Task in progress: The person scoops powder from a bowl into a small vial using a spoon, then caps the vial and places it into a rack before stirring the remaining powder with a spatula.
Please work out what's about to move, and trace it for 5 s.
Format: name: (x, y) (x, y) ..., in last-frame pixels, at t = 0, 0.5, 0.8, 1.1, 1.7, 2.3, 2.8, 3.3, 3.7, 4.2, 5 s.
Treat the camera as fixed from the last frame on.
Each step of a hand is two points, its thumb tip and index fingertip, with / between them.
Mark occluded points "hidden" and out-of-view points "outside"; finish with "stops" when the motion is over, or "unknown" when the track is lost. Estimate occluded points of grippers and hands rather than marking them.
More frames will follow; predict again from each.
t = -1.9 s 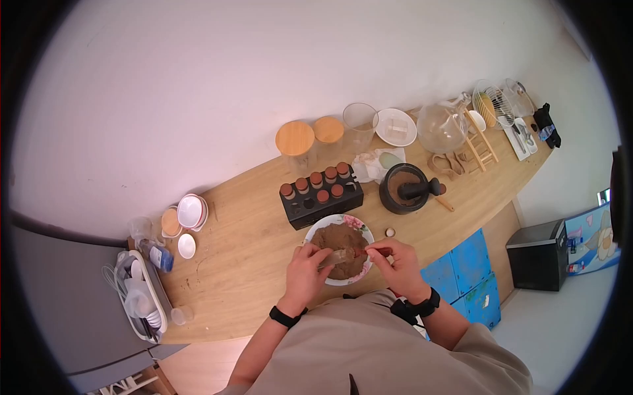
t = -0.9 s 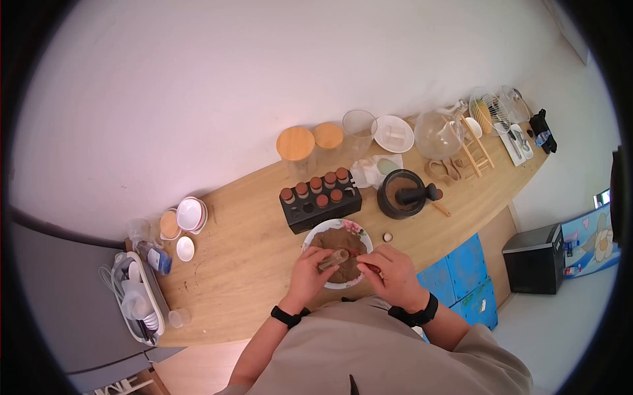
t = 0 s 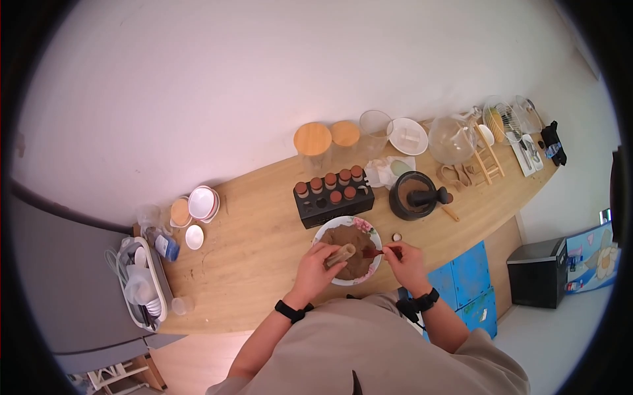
small glass vial: (340, 255) (337, 252) (338, 253) (336, 258) (325, 261) (320, 265) (320, 269) (323, 267) (328, 261) (335, 255) (342, 251)
red-brown wooden spatula spoon: (381, 252) (382, 252) (383, 252) (384, 250) (385, 243) (372, 246) (376, 242) (384, 245) (389, 240) (391, 240) (384, 244)
left hand: (344, 264)/(341, 249) (342, 260)/(338, 246) (344, 260)/(339, 246) (342, 260)/(339, 247) (336, 260)/(328, 249) (330, 264)/(322, 255) (331, 268)/(323, 257) (333, 266)/(327, 255) (333, 266)/(326, 255) (334, 261)/(331, 251) (335, 259)/(335, 247)
right hand: (384, 250)/(384, 248) (391, 249)/(386, 247) (386, 254)/(384, 256) (394, 245)/(391, 242) (387, 248)/(384, 242) (379, 249)/(374, 244) (384, 239)/(380, 238) (398, 238)/(391, 240) (406, 234)/(398, 235) (408, 234)/(399, 234) (391, 245)/(388, 240)

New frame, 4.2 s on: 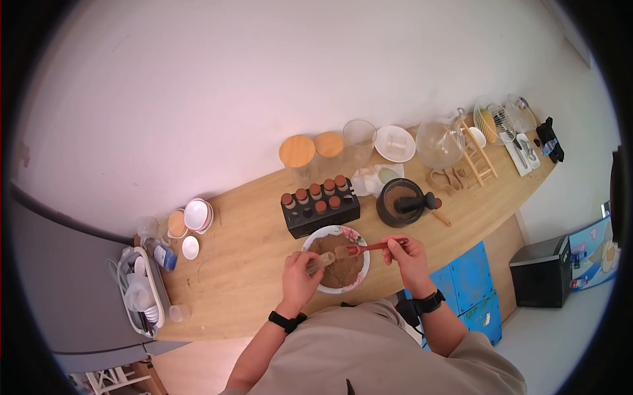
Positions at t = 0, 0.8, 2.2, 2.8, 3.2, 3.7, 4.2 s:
red-brown wooden spatula spoon: (374, 247) (365, 251) (359, 257) (365, 253) (373, 244) (366, 245) (377, 232)
left hand: (320, 269)/(316, 259) (320, 267)/(319, 255) (336, 269)/(330, 255) (337, 268)/(328, 250) (337, 268)/(327, 250) (336, 268)/(327, 256) (330, 266)/(321, 255)
right hand: (390, 241)/(382, 241) (372, 252)/(369, 247) (364, 267)/(364, 257) (369, 264)/(368, 255) (379, 252)/(376, 246) (384, 239)/(377, 238) (393, 227)/(386, 229)

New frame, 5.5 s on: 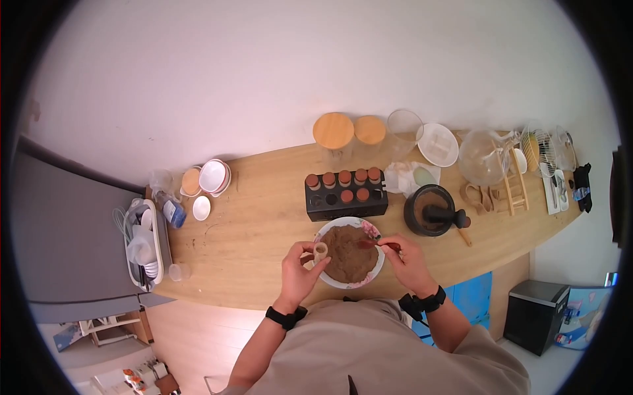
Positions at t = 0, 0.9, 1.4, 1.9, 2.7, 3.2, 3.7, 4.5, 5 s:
small glass vial: (319, 253) (319, 262) (326, 257) (335, 253) (335, 253) (343, 254) (349, 257) (341, 257) (341, 257)
red-brown wooden spatula spoon: (378, 244) (383, 253) (395, 252) (396, 251) (387, 253) (380, 257) (368, 265) (376, 259) (377, 255)
left hand: (328, 258)/(318, 247) (329, 264)/(325, 251) (333, 264)/(328, 250) (336, 260)/(333, 247) (333, 259)/(333, 246) (334, 261)/(337, 248) (340, 265)/(342, 250) stops
right hand: (382, 249)/(380, 244) (394, 251)/(388, 250) (416, 247)/(407, 248) (421, 245)/(411, 246) (408, 250)/(401, 248) (385, 260)/(383, 254) (368, 273)/(368, 264) (380, 269)/(380, 261) (382, 264)/(381, 258)

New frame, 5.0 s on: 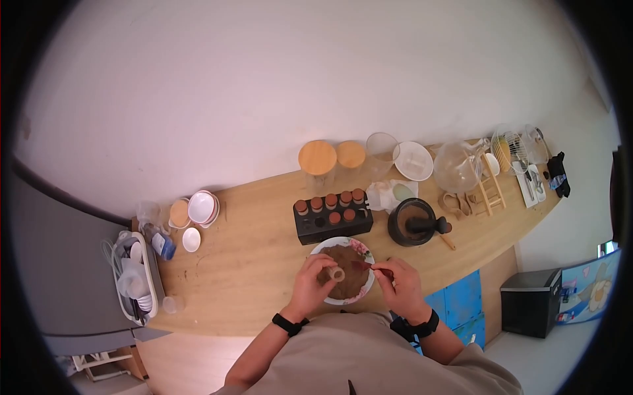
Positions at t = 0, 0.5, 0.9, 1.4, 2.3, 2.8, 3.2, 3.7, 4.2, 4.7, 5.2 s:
small glass vial: (336, 274) (332, 275) (320, 274) (279, 273) (297, 275) (302, 277) (305, 276) (304, 277) (302, 280) (300, 285) (301, 299)
red-brown wooden spatula spoon: (371, 267) (373, 268) (376, 268) (375, 270) (370, 266) (368, 264) (375, 259) (369, 261) (371, 265) (359, 298) (364, 292)
left hand: (335, 277)/(334, 263) (337, 280)/(335, 266) (327, 281)/(324, 266) (290, 275)/(281, 266) (306, 277)/(298, 267) (312, 277)/(305, 267) (315, 280)/(308, 269) (314, 279)/(306, 268) (310, 284)/(302, 272) (309, 289)/(303, 276) (309, 303)/(302, 290)

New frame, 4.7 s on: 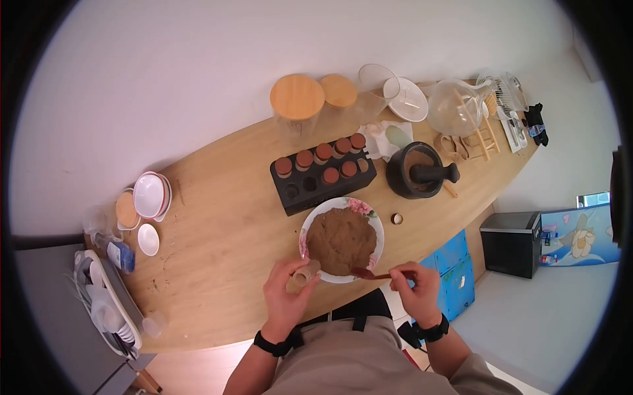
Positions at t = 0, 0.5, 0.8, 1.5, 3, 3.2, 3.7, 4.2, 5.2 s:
small glass vial: (304, 275) (307, 291) (313, 289) (313, 283) (319, 284) (324, 281) (326, 270) (332, 261) (339, 257)
red-brown wooden spatula spoon: (382, 276) (381, 264) (360, 265) (372, 248) (385, 247) (391, 244) (391, 238) (401, 236) (401, 241)
left hand: (315, 277)/(306, 262) (317, 292)/(306, 279) (324, 291)/(311, 279) (324, 284)/(313, 269) (329, 286)/(324, 271) (333, 284)/(329, 266) (332, 270)/(328, 255) (334, 267)/(331, 249) (332, 267)/(336, 248)
right hand: (390, 274)/(391, 273) (393, 261)/(392, 263) (363, 266)/(364, 264) (382, 245)/(380, 244) (392, 250)/(388, 245) (401, 245)/(394, 240) (407, 232)/(399, 230) (420, 230)/(411, 229) (418, 235)/(410, 232)

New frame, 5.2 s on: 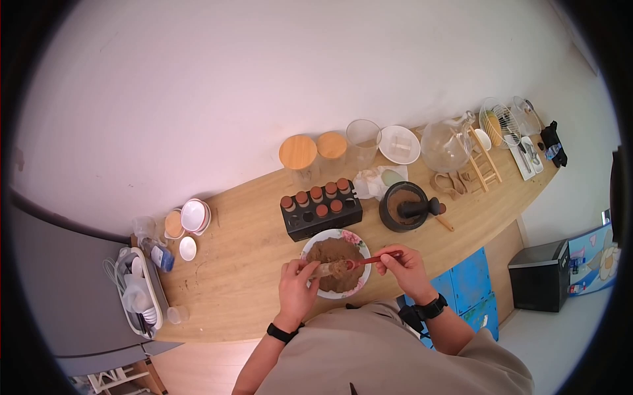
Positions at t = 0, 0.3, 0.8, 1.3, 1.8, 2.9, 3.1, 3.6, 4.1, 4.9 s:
small glass vial: (321, 271) (327, 269) (335, 269) (334, 269) (325, 270) (323, 273) (322, 274) (323, 273) (318, 272) (318, 274)
left hand: (316, 279)/(318, 263) (318, 278)/(322, 262) (324, 279)/(330, 263) (331, 279)/(331, 263) (335, 279)/(331, 262) (330, 278)/(326, 263) (330, 278)/(325, 262) (332, 278)/(327, 262) (327, 277)/(323, 262) (327, 278)/(320, 265)
right hand: (382, 257)/(375, 254) (375, 261)/(370, 257) (362, 269)/(360, 262) (359, 277)/(361, 270) (368, 272)/(369, 266) (370, 256)/(368, 249) (366, 259)/(364, 253) (369, 262)/(367, 255) stops

